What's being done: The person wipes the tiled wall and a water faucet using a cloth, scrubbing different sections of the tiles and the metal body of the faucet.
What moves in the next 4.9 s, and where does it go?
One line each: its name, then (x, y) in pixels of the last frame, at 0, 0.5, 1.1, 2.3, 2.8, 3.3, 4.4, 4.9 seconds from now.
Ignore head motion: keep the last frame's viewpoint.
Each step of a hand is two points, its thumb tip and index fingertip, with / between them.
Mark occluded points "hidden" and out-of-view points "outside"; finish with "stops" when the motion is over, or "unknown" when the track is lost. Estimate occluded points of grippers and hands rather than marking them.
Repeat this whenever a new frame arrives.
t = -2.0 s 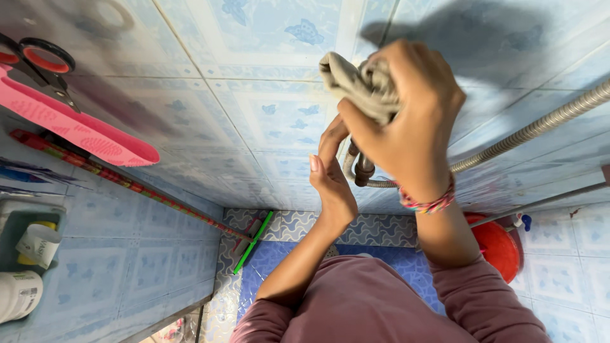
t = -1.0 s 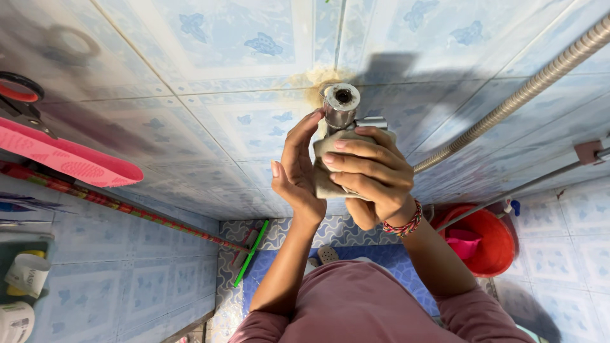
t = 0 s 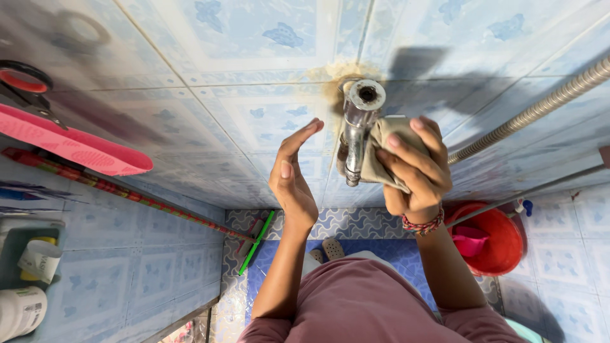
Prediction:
beige cleaning cloth: (385, 151) (418, 179) (374, 156) (340, 77) (325, 110) (335, 74) (361, 181) (362, 167)
left hand: (283, 162)/(313, 128) (285, 152)/(312, 135) (286, 144)/(314, 132) (289, 149)/(318, 141) (281, 146)/(310, 140) (283, 151)/(313, 147) (275, 175)/(301, 174) (314, 163)/(329, 143)
right hand: (388, 161)/(382, 152) (406, 184)/(413, 172) (324, 171)/(328, 165) (342, 80)/(332, 78) (323, 102)/(330, 92) (331, 84)/(343, 66) (374, 176)/(359, 178) (359, 176)/(361, 147)

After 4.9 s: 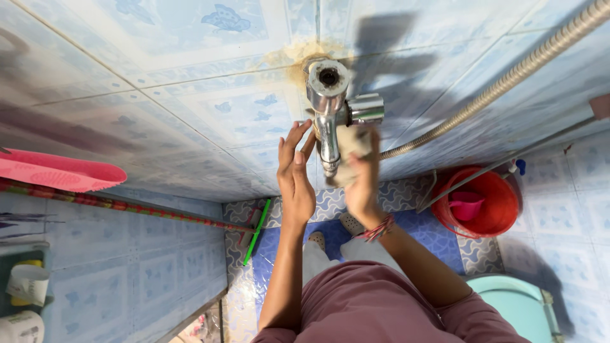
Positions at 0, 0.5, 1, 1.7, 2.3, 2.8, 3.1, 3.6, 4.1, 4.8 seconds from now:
beige cleaning cloth: (351, 151) (344, 167) (350, 139) (355, 146) (390, 171) (458, 150) (600, 63) (453, 96) (424, 146) outside
flexible metal shower hose: (477, 105) (477, 105) (477, 105) (487, 98) (511, 116) (536, 90) (521, 68) (469, 47) (485, 66) outside
left hand: (295, 151)/(312, 128) (300, 143)/(325, 128) (284, 142)/(328, 127) (296, 150)/(320, 130) (340, 142)/(347, 141) (336, 144)/(342, 140) (356, 152)/(327, 153) (420, 142)/(407, 116) (417, 138)/(404, 114) (349, 120)/(349, 103)
right hand: (349, 160)/(349, 129) (348, 159)/(344, 135) (330, 162)/(333, 163) (353, 164)/(355, 164) (396, 172)/(397, 178) (464, 164)/(459, 162) (546, 96)/(563, 80) (417, 119)/(420, 113) (444, 146)/(435, 148) outside

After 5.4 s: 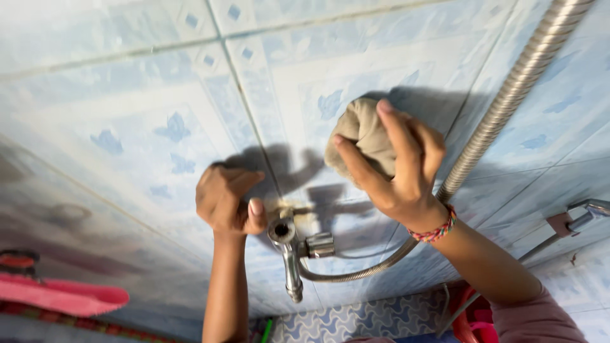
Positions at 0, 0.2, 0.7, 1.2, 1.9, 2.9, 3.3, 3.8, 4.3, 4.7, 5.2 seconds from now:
beige cleaning cloth: (364, 138) (375, 69) (317, 117) (243, 44) (237, 111) (316, 165) (321, 164) (309, 150) (327, 154) (328, 143) (351, 175)
left hand: (257, 195)/(255, 175) (251, 201)/(253, 183) (244, 190)/(250, 179) (245, 184)/(252, 176) (243, 195)/(252, 183) (244, 213)/(255, 186) (254, 206)/(259, 181) (249, 199)/(256, 176) (256, 193)/(258, 174) (251, 185)/(257, 173) (252, 187)/(258, 172)
right hand: (341, 144)/(333, 134) (338, 85)/(339, 65) (316, 109)/(297, 110) (228, 72)/(216, 51) (225, 129)/(219, 111) (297, 192)/(301, 190) (299, 170)/(298, 173) (280, 180)/(296, 182) (310, 168)/(309, 169) (302, 170)/(309, 160) (325, 174)/(328, 177)

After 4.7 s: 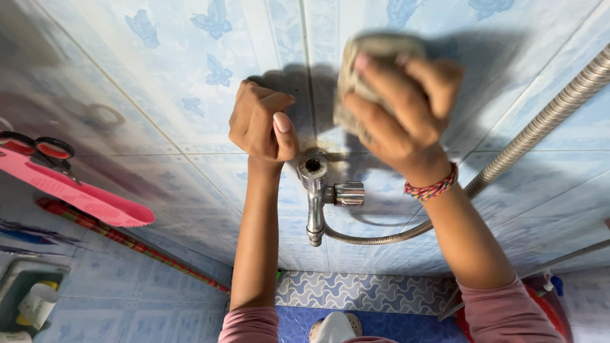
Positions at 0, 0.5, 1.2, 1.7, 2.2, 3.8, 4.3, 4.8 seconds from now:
beige cleaning cloth: (374, 78) (389, 127) (404, 141) (464, 33) (445, 121) hidden (482, 153) (508, 102)
left hand: (280, 106)/(288, 99) (281, 109)/(289, 99) (280, 109)/(288, 103) (277, 111)/(283, 103) (273, 112)/(279, 102) (262, 125)/(274, 109) (269, 121)/(280, 106) (270, 124)/(281, 109)
right hand: (337, 106)/(348, 94) (359, 123)/(363, 124) (385, 137)/(387, 134) (461, 4)/outside (405, 121)/(432, 103) unknown

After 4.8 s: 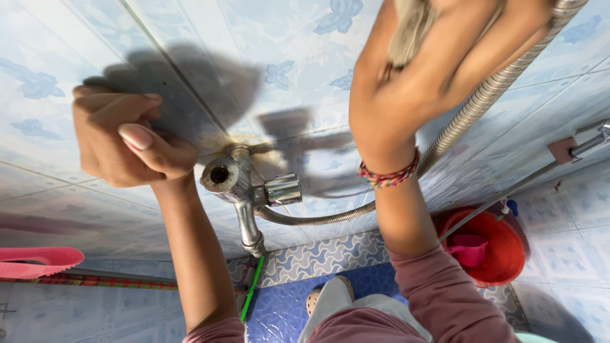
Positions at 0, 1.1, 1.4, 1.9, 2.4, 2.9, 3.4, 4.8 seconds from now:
beige cleaning cloth: (413, 29) (418, 51) (353, 87) (332, 136) (246, 72) (278, 97) (299, 114) (325, 167)
left hand: (122, 127)/(146, 100) (120, 116)/(143, 90) (134, 124)/(142, 98) (138, 111)/(146, 94) (125, 103)/(146, 83) (121, 112)/(148, 86) (128, 105)/(150, 82) (145, 96)/(146, 76)
right hand: outside (388, 51)/(414, 38) (336, 101)/(342, 93) (317, 148)/(329, 160) (248, 85)/(222, 74) (281, 136)/(282, 139) (293, 146)/(287, 148) (300, 192)/(301, 195)

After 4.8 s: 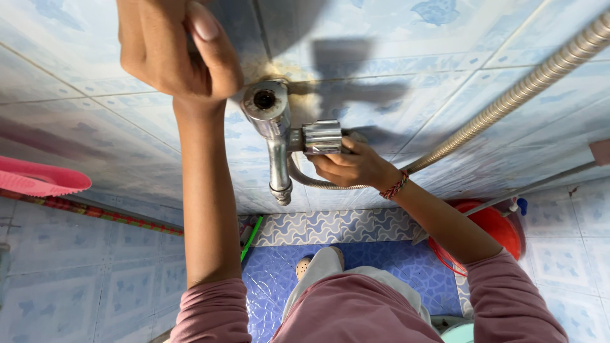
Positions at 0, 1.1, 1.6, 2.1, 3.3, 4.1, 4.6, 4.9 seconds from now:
beige cleaning cloth: (351, 139) (364, 140) (435, 86) (402, 133) (411, 139) (386, 159) (407, 147) (424, 128)
left hand: (196, 7)/outside (274, 129)/(242, 123) (278, 144)/(288, 162) (281, 143)/(293, 170) (272, 154)/(273, 158) (290, 148)/(244, 134) (283, 126)/(255, 134) (275, 126)/(243, 125)
right hand: (319, 162)/(320, 164) (344, 152)/(356, 160) (409, 85)/(420, 97) (390, 133)/(396, 135) (392, 138)/(407, 138) (381, 151)/(397, 149) (402, 142)/(418, 137) (411, 128)/(444, 122)

